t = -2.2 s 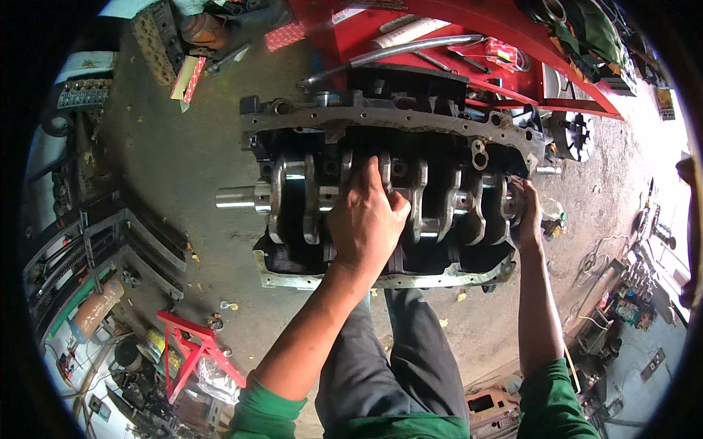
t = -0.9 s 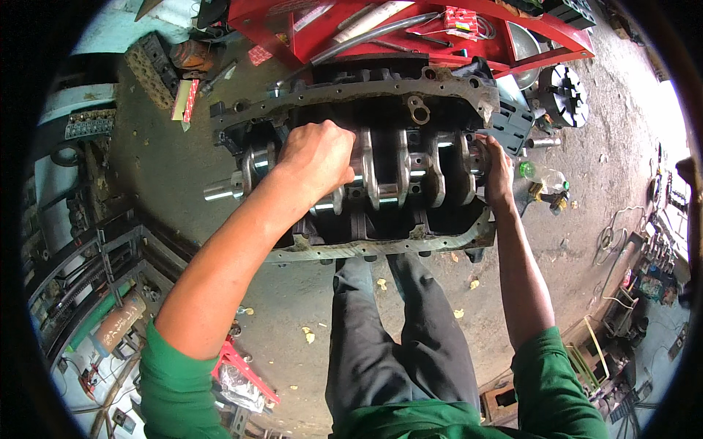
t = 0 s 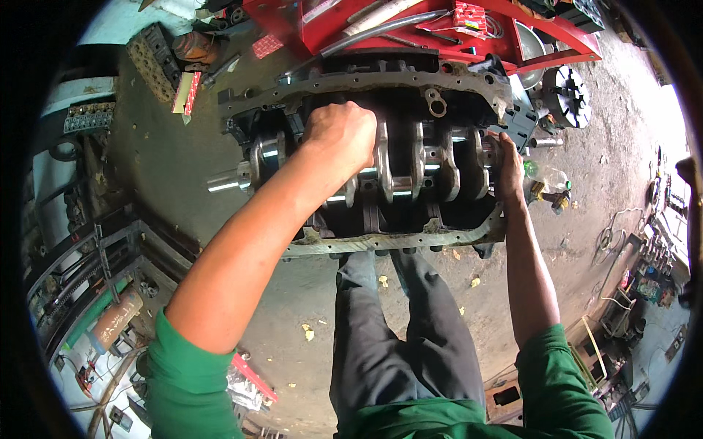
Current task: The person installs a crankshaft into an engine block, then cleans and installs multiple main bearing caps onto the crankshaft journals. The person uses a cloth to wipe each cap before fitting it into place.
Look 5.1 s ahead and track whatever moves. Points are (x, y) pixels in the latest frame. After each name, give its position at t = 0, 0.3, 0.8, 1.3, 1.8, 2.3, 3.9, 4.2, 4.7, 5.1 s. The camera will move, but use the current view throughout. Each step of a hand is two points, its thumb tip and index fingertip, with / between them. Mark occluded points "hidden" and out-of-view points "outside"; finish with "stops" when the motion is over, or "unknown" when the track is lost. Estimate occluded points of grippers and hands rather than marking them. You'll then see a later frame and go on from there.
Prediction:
left hand: (358, 156)/(349, 141) (362, 155)/(353, 141) (355, 148)/(350, 136) (358, 148)/(349, 130) (347, 122)/(350, 114) (352, 113)/(352, 116) (214, 166)/(215, 174) (217, 164)/(218, 171) (221, 227)/(215, 225) (359, 335)/(351, 331)
right hand: (506, 133)/(485, 134) (505, 134)/(486, 133) (506, 134)/(485, 135) (503, 135)/(484, 132) (499, 132)/(480, 133) (493, 133)/(477, 135) (499, 134)/(495, 147) (502, 135)/(496, 148) (550, 196)/(538, 195) (456, 324)/(454, 329)

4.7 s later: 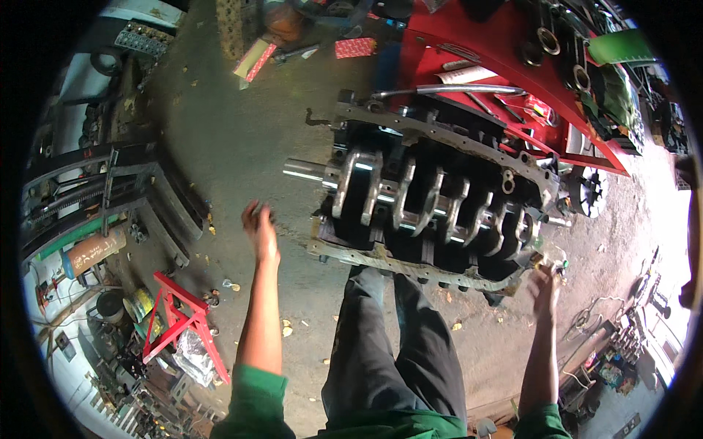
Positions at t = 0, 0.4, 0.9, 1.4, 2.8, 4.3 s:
orange and green cloth: (618, 104) (618, 104) (618, 104) (618, 104) (618, 104) (613, 231)
left hand: (265, 208)/(256, 202) (361, 346)/(349, 340) (320, 323)/(316, 311) (292, 180)/(302, 145) (280, 304)/(279, 311) (636, 254)/(637, 237)
right hand: (552, 270)/(541, 267) (443, 357)/(437, 361) (500, 310)/(495, 312) (525, 200)/(512, 205) (455, 348)/(442, 354) (637, 265)/(630, 243)

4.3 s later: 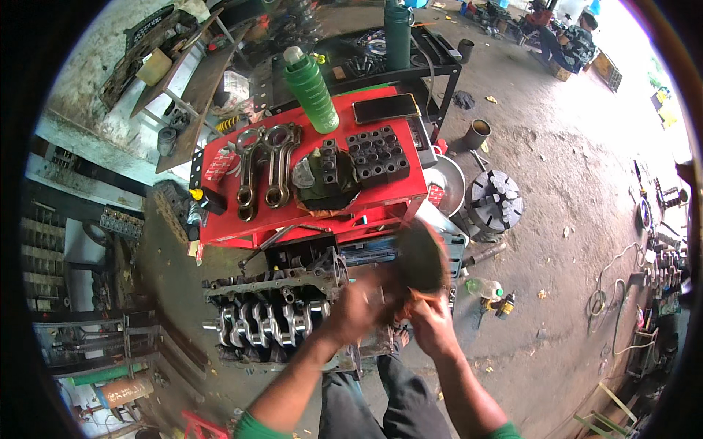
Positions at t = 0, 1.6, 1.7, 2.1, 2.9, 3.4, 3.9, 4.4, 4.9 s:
main bearing cap: (330, 161) (217, 355) (220, 356) (228, 348) (266, 321) (268, 325) (271, 324) stops
orange and green cloth: (421, 267) (425, 392) (422, 391) (416, 393) (418, 394) (429, 392) (415, 413) (378, 419) (388, 426)
left hand: (393, 291)/(395, 270) (213, 356)/(221, 349) (214, 355)/(224, 347) (223, 347)/(233, 338) (275, 324)/(262, 321) (278, 338)/(264, 335) (340, 162)/(328, 165) (316, 180)/(316, 166) (217, 239)/(211, 228)
right hand: (414, 296)/(408, 275) (429, 399)/(431, 397) (428, 398)/(429, 396) (422, 400)/(425, 396) (424, 402)/(426, 399) (430, 399)/(433, 396) (411, 417)/(413, 415) (394, 409)/(391, 404) (399, 424)/(399, 415)

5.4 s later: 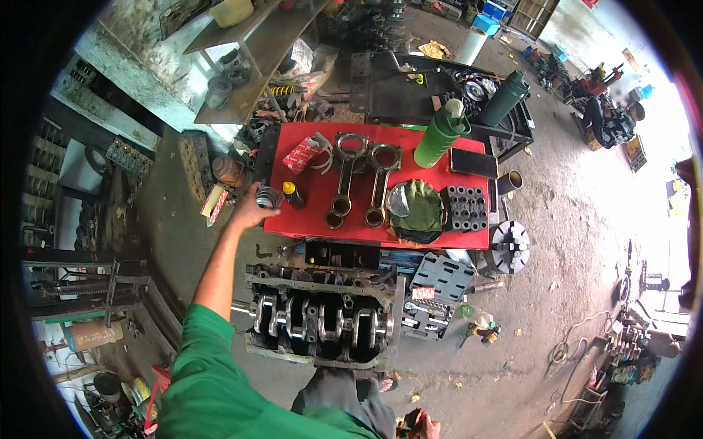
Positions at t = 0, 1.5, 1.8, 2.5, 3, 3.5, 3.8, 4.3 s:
main bearing cap: (455, 209) (455, 209) (455, 209) (455, 209) (416, 198) (442, 433) outside outside
orange and green cloth: (411, 423) hidden (439, 321) (433, 374) (432, 406) outside outside outside
plastic bag of bearing shells: (267, 198) (339, 310) (276, 259) (422, 197) (426, 215) hidden hidden hidden
curved silver bearing shell: hidden hidden (445, 293) (448, 354) (449, 390) (483, 432) outside outside
left hand: (271, 205)/(258, 180) (345, 334)/(337, 295) (284, 278)/(259, 245) (444, 213)/(423, 203) (425, 207)/(421, 206) (437, 404)/(446, 421) outside outside
right hand: (421, 414)/(414, 420) (359, 312)/(366, 300) (447, 284)/(445, 283) (454, 354)/(449, 357) (454, 391)/(449, 392) (491, 432)/(486, 426) outside outside

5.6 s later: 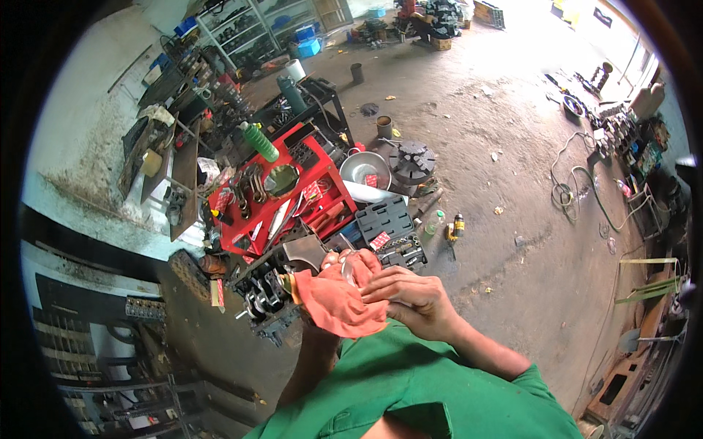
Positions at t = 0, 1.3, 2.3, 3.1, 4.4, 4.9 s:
main bearing cap: (306, 254) (318, 300) (334, 312) (344, 314) (333, 310) (320, 321)
orange and green cloth: (341, 299) (371, 275) (386, 297) (399, 287) (369, 267) (340, 254)
curved silver bearing shell: (351, 274) (445, 320) (405, 354) hidden (335, 323) (338, 340)
left hand: (326, 260)/(348, 261) (297, 276)/(341, 274) (311, 274)/(343, 272) (347, 298)/(357, 272) (308, 288)/(337, 289) (281, 306)/(305, 285)
right hand: (378, 315)/(372, 301) (469, 306)/(461, 315) (421, 360)/(399, 324) (406, 342)/(346, 325) (357, 354)/(345, 337) (347, 361)/(342, 332)

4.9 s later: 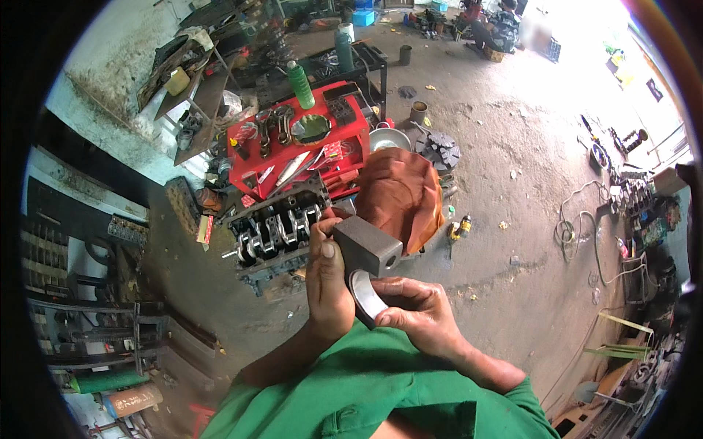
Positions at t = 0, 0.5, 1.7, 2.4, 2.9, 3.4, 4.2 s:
main bearing cap: (365, 263) (361, 266) (347, 268) (340, 267) (253, 238) (234, 230) (246, 230)
orange and green cloth: (399, 200) (410, 225) (413, 257) (353, 260) (338, 215) (420, 290) (409, 307)
curved silver bearing shell: (365, 294) (361, 293) (348, 274) (338, 285) hidden hidden hidden
left hand: (318, 238)/(346, 224) (318, 241)/(353, 226) (310, 232)/(355, 237) (311, 257)/(326, 256) (255, 247)/(243, 233) (241, 242)/(221, 218) (250, 238)/(234, 222)
right hand: (373, 318)/(367, 286) (379, 306)/(369, 293) (404, 264)/(413, 256) (336, 269)/(344, 243) (327, 208)/(344, 221) (409, 281)/(419, 294) (400, 296)/(412, 310)

